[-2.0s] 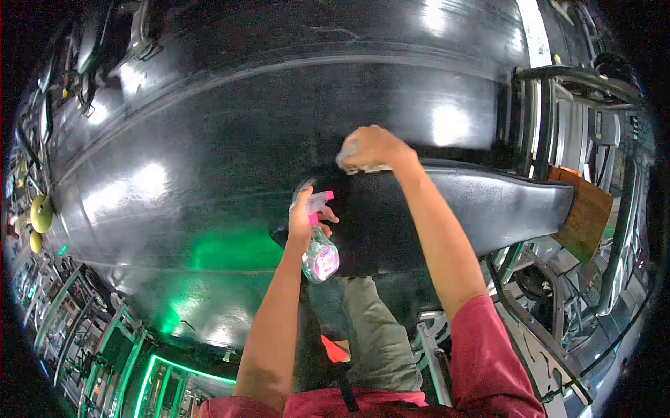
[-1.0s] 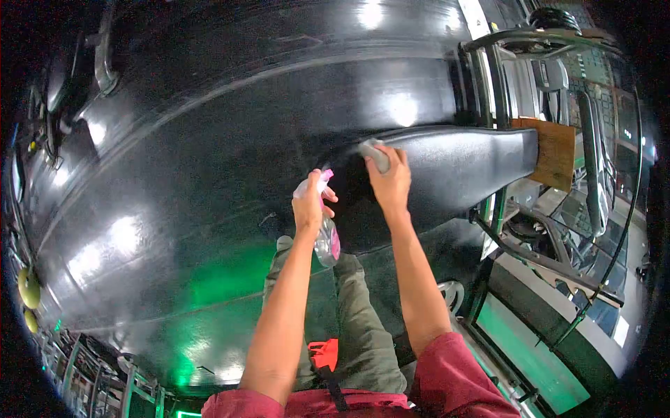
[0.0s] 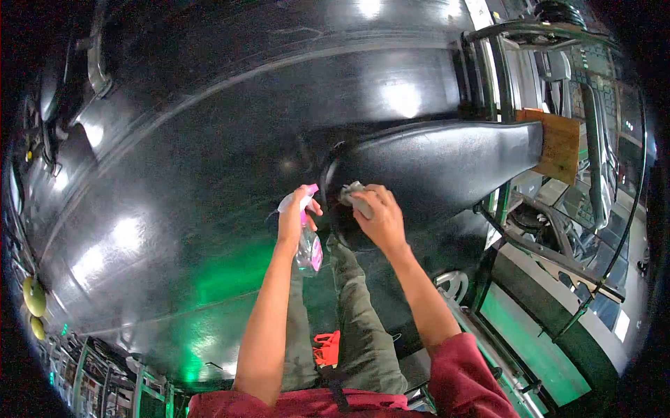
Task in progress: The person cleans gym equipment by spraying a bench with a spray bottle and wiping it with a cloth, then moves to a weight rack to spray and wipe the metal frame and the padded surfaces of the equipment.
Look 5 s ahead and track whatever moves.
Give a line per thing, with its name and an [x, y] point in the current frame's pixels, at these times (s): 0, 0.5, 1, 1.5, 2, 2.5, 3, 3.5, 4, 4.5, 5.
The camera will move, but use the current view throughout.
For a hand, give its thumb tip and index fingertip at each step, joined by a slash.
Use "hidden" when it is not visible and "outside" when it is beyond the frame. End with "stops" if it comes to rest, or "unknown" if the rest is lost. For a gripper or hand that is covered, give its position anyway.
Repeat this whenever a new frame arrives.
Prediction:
clear spray bottle with pink nozzle: [307, 240] [307, 248] [315, 261] [326, 277] [318, 283] [297, 285] [291, 283] [279, 280] [260, 279] [265, 277] [265, 271]
gray cleaning cloth: [356, 198] [374, 206] [383, 213] [384, 219] [383, 244] [366, 247] [334, 242] [330, 238] [360, 242] [333, 211] [337, 229]
left hand: [303, 185]/[314, 191] [316, 198]/[326, 204] [324, 214]/[329, 218] [330, 235]/[331, 234] [330, 239]/[327, 241] [309, 244]/[310, 244] [298, 240]/[301, 242] [282, 235]/[285, 237] [255, 234]/[263, 243] [267, 234]/[274, 238] [262, 226]/[273, 231]
right hand: [360, 208]/[359, 192] [375, 216]/[379, 202] [382, 223]/[389, 211] [380, 225]/[389, 216] [385, 241]/[393, 238] [385, 242]/[381, 239] [355, 242]/[347, 239] [349, 243]/[342, 240] [379, 245]/[376, 232] [335, 223]/[333, 213] [344, 241]/[335, 235]

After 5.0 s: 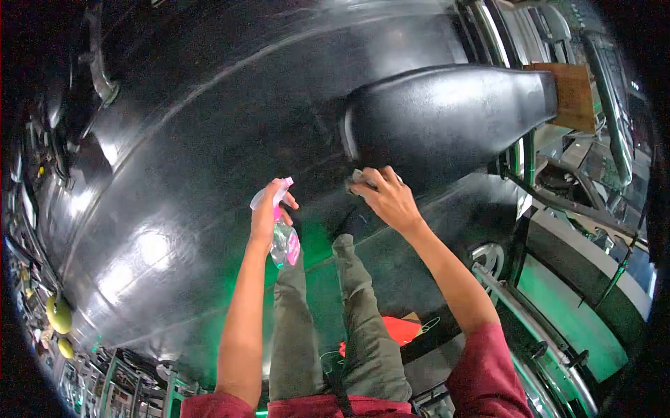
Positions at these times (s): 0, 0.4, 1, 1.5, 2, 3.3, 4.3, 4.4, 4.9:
clear spray bottle with pink nozzle: [283, 233] [270, 231] [282, 228] [303, 207] [310, 207] [321, 335] [553, 372] [559, 365] [608, 304]
gray cleaning cloth: [360, 181] [367, 158] [333, 117] [343, 99] [348, 92] [439, 243] [557, 354] [559, 351] [593, 314]
left hand: [276, 180]/[289, 188] [272, 176]/[288, 189] [272, 172]/[292, 178] [283, 151]/[301, 161] [288, 150]/[307, 159] [328, 277]/[343, 247] [577, 355]/[567, 355] [580, 349]/[573, 347] [616, 298]/[610, 296]
right hand: [369, 194]/[358, 187] [357, 173]/[348, 169] [341, 123]/[338, 116] [351, 102]/[343, 99] [357, 102]/[349, 90] [458, 235]/[444, 216] [563, 354]/[568, 342] [564, 351]/[568, 340] [596, 316]/[597, 306]

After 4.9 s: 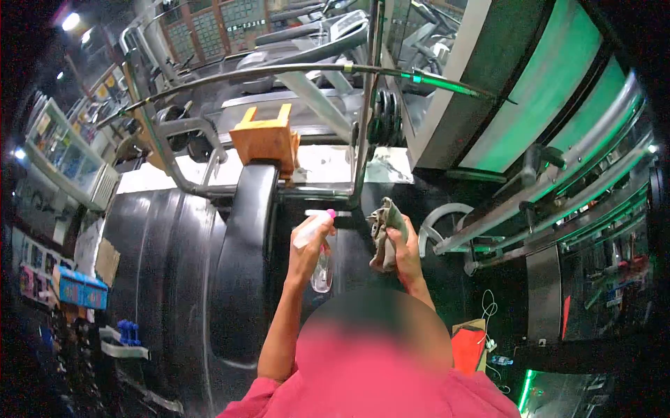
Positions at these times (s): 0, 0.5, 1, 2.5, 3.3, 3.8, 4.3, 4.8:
clear spray bottle with pink nozzle: [320, 257] [326, 152] [363, 57] [387, 18] [395, 24] [393, 32] [399, 39] [402, 46]
gray cleaning cloth: [387, 235] [386, 127] [405, 45] [393, 14] [377, 19] [379, 18] [378, 22] [378, 24]
left hand: [329, 220]/[334, 226] [335, 120]/[341, 126] [367, 37]/[369, 44] [387, 12]/[382, 14] [390, 12]/[383, 20] [378, 10]/[370, 24] [388, 19]/[380, 38] [389, 26]/[384, 44]
right hand: [390, 229]/[386, 216] [386, 122]/[388, 114] [404, 43]/[403, 36] [392, 21]/[393, 8] [379, 28]/[380, 14] [380, 23]/[380, 11] [379, 28]/[379, 15] [379, 29]/[379, 18]

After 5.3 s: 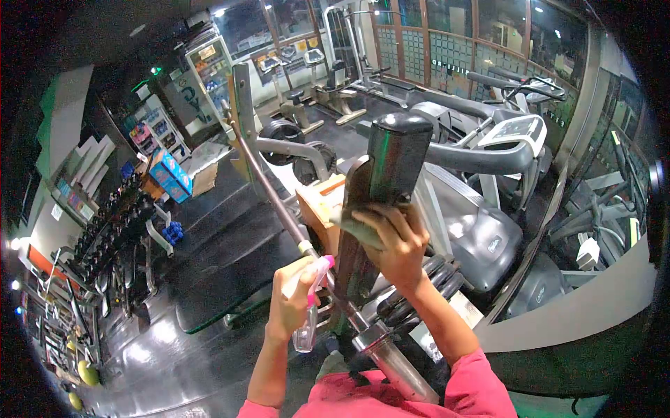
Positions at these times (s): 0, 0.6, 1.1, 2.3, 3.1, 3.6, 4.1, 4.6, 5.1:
clear spray bottle with pink nozzle: [308, 309] [307, 309] [306, 313] [309, 306] [347, 232] [341, 232] stops
gray cleaning cloth: [364, 225] [352, 249] [355, 245] [360, 253] [411, 156] [413, 139] [411, 113] [428, 119] [429, 162]
left hand: [316, 265]/[328, 274] [315, 272]/[320, 278] [310, 274]/[321, 279] [310, 263]/[326, 268] [340, 153]/[361, 172] [319, 159]/[351, 179] [317, 157]/[352, 180] [315, 159]/[352, 183] [310, 164]/[347, 185]
right hand: [364, 234]/[359, 214] [350, 268]/[349, 243] [362, 259]/[359, 242] [366, 265]/[363, 249] [412, 170]/[428, 144] [413, 150]/[425, 124] [402, 112]/[402, 99] [427, 116]/[423, 103] [415, 166]/[430, 144]

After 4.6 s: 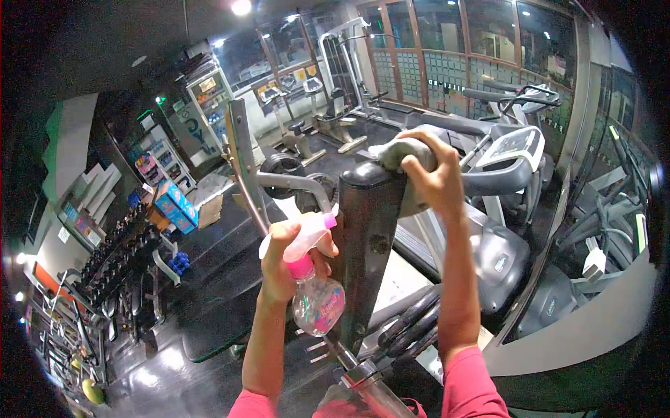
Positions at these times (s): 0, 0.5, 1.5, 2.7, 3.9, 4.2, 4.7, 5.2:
clear spray bottle with pink nozzle: [313, 285] [314, 286] [311, 308] [298, 324] [315, 338] [315, 341] stops
gray cleaning cloth: [404, 160] [407, 206] [400, 225] [352, 299] [358, 305] [388, 273] [383, 287] [364, 303]
left hand: [285, 218]/[327, 235] [281, 222]/[323, 237] [289, 244]/[326, 264] [276, 268]/[314, 287] [324, 296]/[338, 302] [317, 294]/[333, 308] stops
right hand: [403, 158]/[399, 143] [394, 211]/[407, 188] [398, 229]/[408, 209] [357, 310]/[351, 302] [360, 321]/[368, 309] [387, 280]/[398, 262] [384, 292]/[392, 277] [369, 314]/[363, 310]

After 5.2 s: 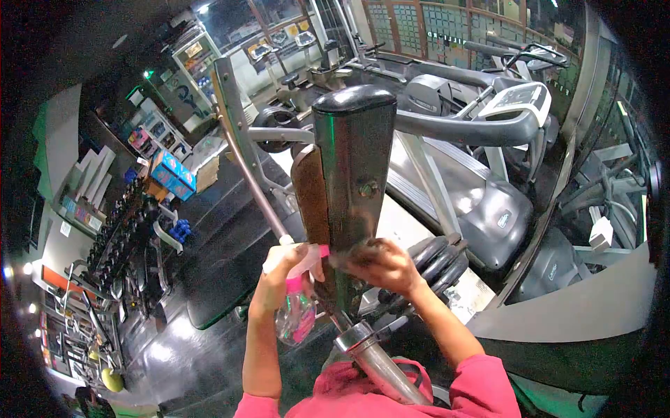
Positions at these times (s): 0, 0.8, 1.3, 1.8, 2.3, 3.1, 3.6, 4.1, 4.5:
clear spray bottle with pink nozzle: [295, 302] [301, 315] [303, 316] [303, 317] [304, 317] [305, 315] [306, 316] [302, 317] [299, 321]
gray cleaning cloth: [357, 257] [356, 258] [365, 261] [370, 268] [375, 266] [355, 277] [355, 272] [372, 255] [416, 247]
left hand: [299, 246]/[318, 268] [302, 267]/[319, 286] [307, 269]/[322, 289] [308, 268]/[322, 289] [307, 268]/[322, 288] [307, 267]/[322, 286] [307, 265]/[323, 288] [308, 271]/[322, 290] [305, 280]/[321, 297]
right hand: [363, 269]/[356, 264] [364, 273]/[358, 271] [366, 266]/[372, 257] [371, 267]/[381, 251] [376, 258]/[379, 248] [359, 289]/[353, 274] [363, 284]/[348, 281] [388, 265]/[379, 257] [422, 249]/[419, 216]

